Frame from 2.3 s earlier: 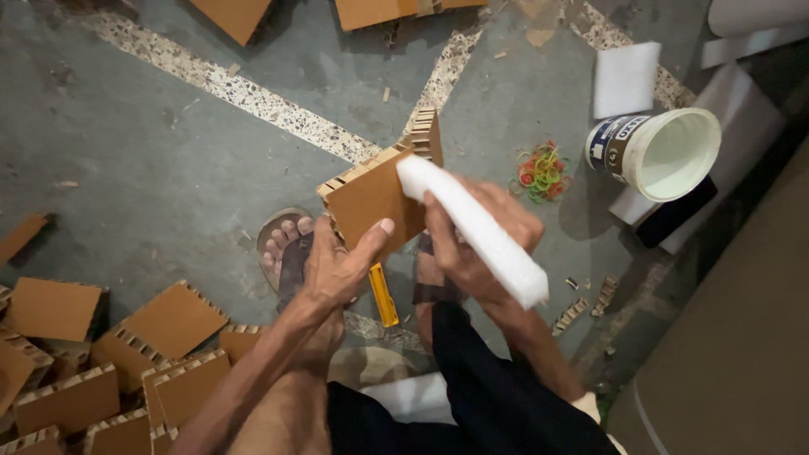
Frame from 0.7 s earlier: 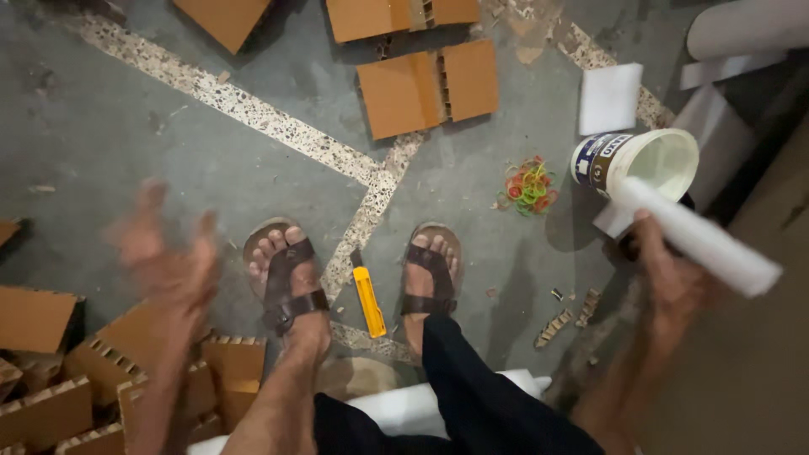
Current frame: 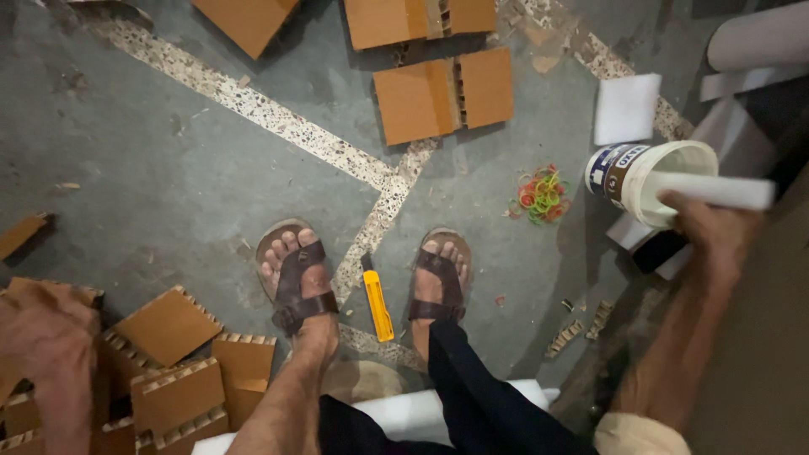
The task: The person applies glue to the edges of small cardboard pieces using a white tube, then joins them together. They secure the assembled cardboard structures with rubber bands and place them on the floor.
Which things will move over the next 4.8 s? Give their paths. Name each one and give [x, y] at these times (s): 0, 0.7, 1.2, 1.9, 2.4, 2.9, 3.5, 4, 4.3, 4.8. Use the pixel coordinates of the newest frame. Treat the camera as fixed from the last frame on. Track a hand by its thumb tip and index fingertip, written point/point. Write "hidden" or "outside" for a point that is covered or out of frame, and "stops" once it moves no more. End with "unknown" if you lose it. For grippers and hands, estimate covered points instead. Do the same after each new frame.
white foam strip: [710, 191] [727, 215] [731, 224] [731, 240] [733, 238] [735, 235] [732, 221] [749, 225] [730, 214] [742, 206]
hinged honeycomb cardboard piece: hidden hidden hidden hidden [298, 72] [314, 77] [293, 142] [321, 182] [278, 185] [344, 200]
hinged honeycomb cardboard piece: hidden hidden hidden hidden [154, 288] [179, 288] stops
left hand: [327, 308]/[319, 315] [331, 300]/[324, 317] [330, 297]/[320, 314] [324, 311]/[310, 317] [296, 259]/[254, 242] [306, 108]/[210, 18] [279, 192]/[235, 160] [331, 133]/[344, 102] [265, 211]/[244, 174] [287, 248]/[299, 213]
right hand: [670, 193]/[689, 187] [705, 227]/[724, 224] [699, 228]/[722, 227] [695, 239]/[714, 240] [712, 240]/[725, 242] [710, 240]/[724, 241] [706, 234]/[728, 228] [712, 225]/[754, 215] [692, 218]/[723, 212] [713, 214]/[735, 210]

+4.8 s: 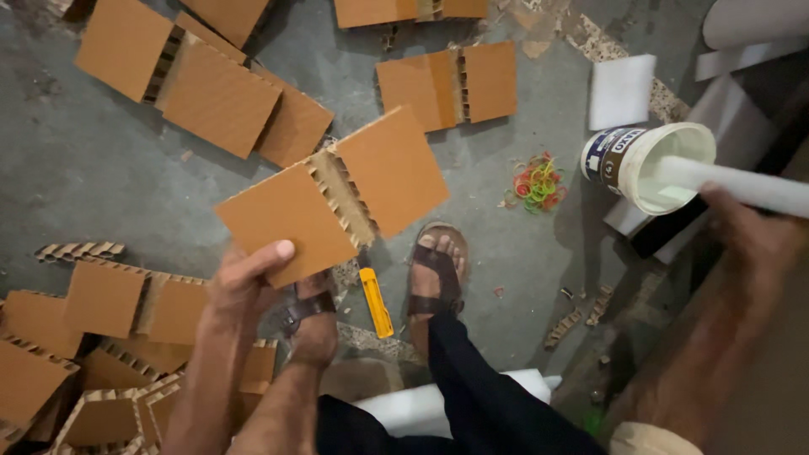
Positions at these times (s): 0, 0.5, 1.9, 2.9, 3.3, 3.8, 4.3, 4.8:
white foam strip: [736, 185] [748, 226] [547, 284] [479, 251] [527, 240] [518, 271] [590, 263] [720, 222]
hinged honeycomb cardboard piece: [335, 196] [366, 168] [384, 190] [383, 206] [377, 203] [404, 178] [587, 22] [587, 22]
hinged honeycomb cardboard piece: [174, 73] [174, 73] [174, 73] [174, 73] [174, 73] [174, 73] [174, 73] [197, 63]
left hand: [279, 247]/[290, 211] [323, 218]/[329, 188] [343, 237]/[350, 207] [386, 237]/[379, 214] [379, 233]/[379, 215] [404, 206]/[404, 182] [398, 166]/[386, 148] [210, 102]/[176, 109]
right hand: [707, 195]/[729, 189] [737, 234]/[724, 230] [478, 268]/[489, 254] [430, 235]/[441, 226] [455, 228]/[451, 222] [471, 268]/[482, 260] [548, 252]/[557, 259] [678, 212]/[715, 212]

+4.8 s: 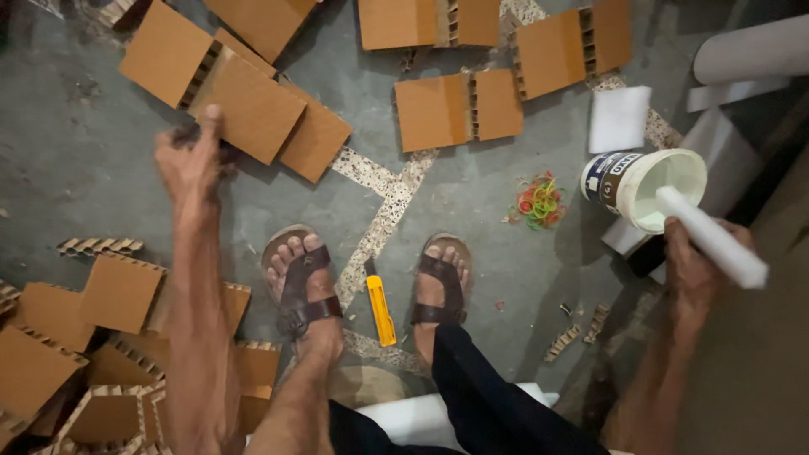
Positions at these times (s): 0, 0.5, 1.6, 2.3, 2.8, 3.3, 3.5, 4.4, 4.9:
white foam strip: [710, 236] [706, 212] [711, 213] [506, 263] [501, 250] [525, 306] [497, 294] [546, 280] [509, 278]
hinged honeycomb cardboard piece: [210, 81] [155, 105] [322, 153] [388, 196] [383, 206] [384, 186] [390, 192] [383, 199] [323, 156]
left hand: [218, 117]/[185, 124] [252, 191]/[221, 192] [269, 210]/[289, 179] [367, 254]/[373, 224] [366, 262]/[373, 241] [373, 234]/[376, 212] [390, 237]/[394, 214] [390, 238]/[385, 216] [305, 210]/[299, 188]
right hand: [670, 226]/[705, 226] [670, 212]/[697, 206] [707, 213]/[698, 220] [459, 232]/[472, 214] [453, 236]/[460, 221] [467, 274]/[477, 259] [453, 255]/[464, 241] [467, 246]/[480, 226] [457, 281]/[461, 270]

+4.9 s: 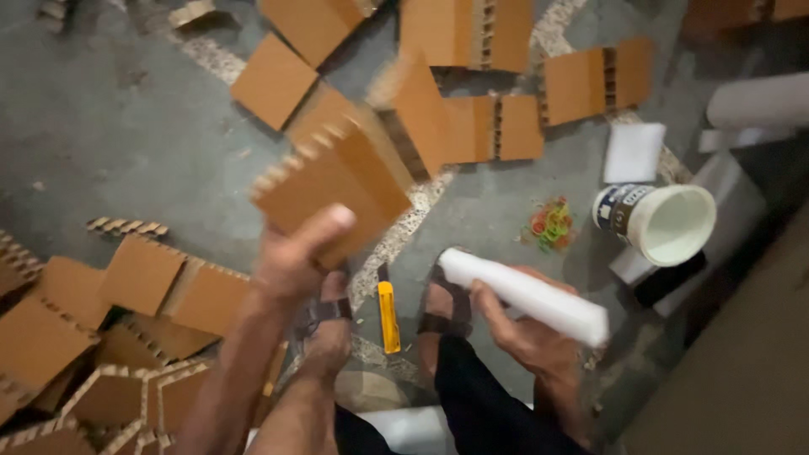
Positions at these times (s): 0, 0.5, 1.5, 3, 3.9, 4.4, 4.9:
white foam strip: [525, 294] [508, 273] [558, 359] [670, 203] [686, 236] [607, 284] [596, 254]
hinged honeycomb cardboard piece: [356, 164] [121, 51] stops
hinged honeycomb cardboard piece: [301, 99] [301, 99] [358, 248] [322, 178] [374, 154] [451, 173] [429, 202]
left hand: [331, 216]/[326, 194] [251, 163]/[238, 153] [358, 255]/[329, 233] [259, 199]/[260, 161] [313, 188]/[334, 160] [401, 232]/[407, 184] [397, 256]/[406, 222]
right hand: [473, 295]/[478, 284] [466, 277]/[478, 265] [537, 334]/[563, 330] [646, 203]/[644, 217] [673, 237]/[668, 224] [560, 266]/[585, 250] [547, 222]/[565, 209]

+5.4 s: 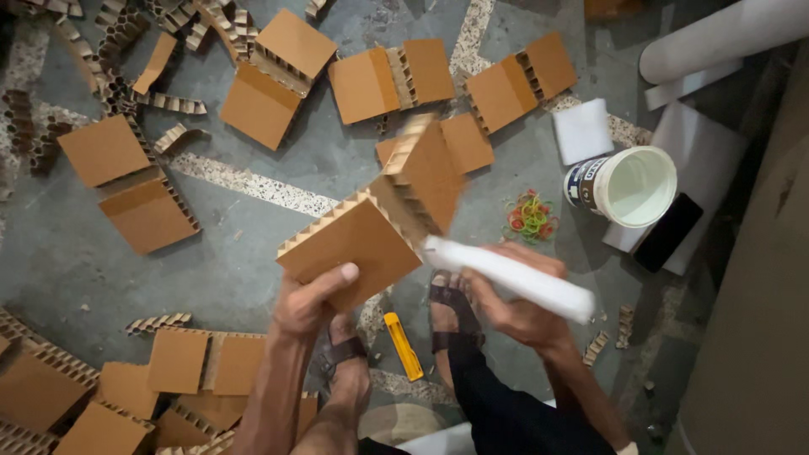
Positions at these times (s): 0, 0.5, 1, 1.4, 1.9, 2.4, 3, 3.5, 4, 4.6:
white foam strip: [509, 277] [479, 311] [463, 275] [476, 285] [458, 263] [492, 284] [531, 256] [523, 254] [608, 259] [622, 164]
hinged honeycomb cardboard piece: [379, 215] [371, 230] [401, 254] [381, 241] [370, 246] [305, 227] stops
hinged honeycomb cardboard piece: [211, 363] [211, 363] [211, 363] [211, 363] [211, 363] [211, 363] [211, 363] [187, 370] [212, 373] hidden
left hand: [350, 272]/[352, 232] [369, 268]/[365, 237] [392, 284]/[382, 251] [376, 273]/[367, 245] [363, 276]/[352, 249] [254, 257]/[205, 252] [189, 363]/[133, 357] [192, 367]/[112, 344] [244, 350]/[178, 347] [320, 336]/[290, 324]
right hand: [475, 272]/[481, 255] [433, 278]/[441, 261] [406, 233]/[411, 210] [432, 267]/[435, 255] [416, 255]/[420, 243] [452, 291]/[450, 283] [485, 254]/[499, 249] [480, 253]/[495, 244] [558, 252]/[587, 244] [601, 169]/[612, 162]

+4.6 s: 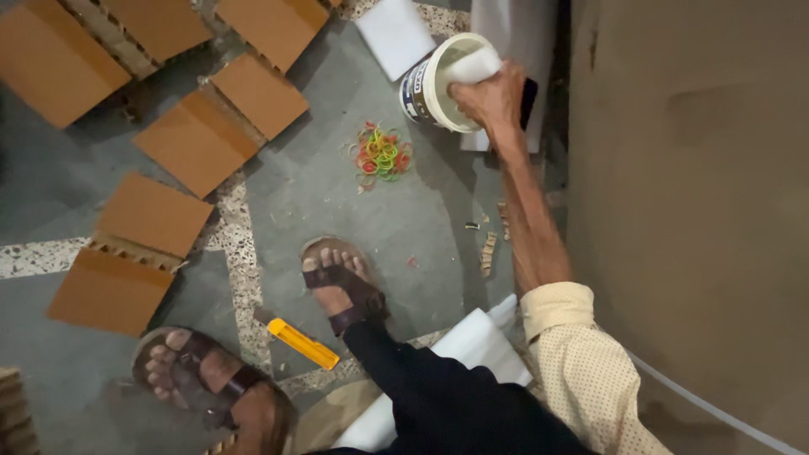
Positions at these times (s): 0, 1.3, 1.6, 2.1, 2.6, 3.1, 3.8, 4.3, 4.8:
white foam strip: [473, 68] [334, 330] [290, 295] [312, 321] [300, 347] [279, 328] [293, 327] [326, 297] [433, 211]
hinged honeycomb cardboard piece: hidden [203, 297] [216, 316] [175, 297] [182, 288] [186, 295] [134, 311] outside outside
left hand: [221, 353]/[180, 354] [206, 373]/[189, 322] [224, 375]/[223, 337] [167, 374]/[167, 333] [204, 338]/[201, 313] [210, 336]/[200, 311] [149, 359]/[139, 328] [61, 402]/[28, 413] outside
right hand: [455, 79]/[463, 67] [282, 324]/[277, 307] [225, 296]/[224, 276] [271, 334]/[263, 320] [242, 333]/[238, 321] [224, 330]/[220, 319] [256, 337]/[256, 338] [298, 320]/[286, 318] [393, 222]/[399, 224]

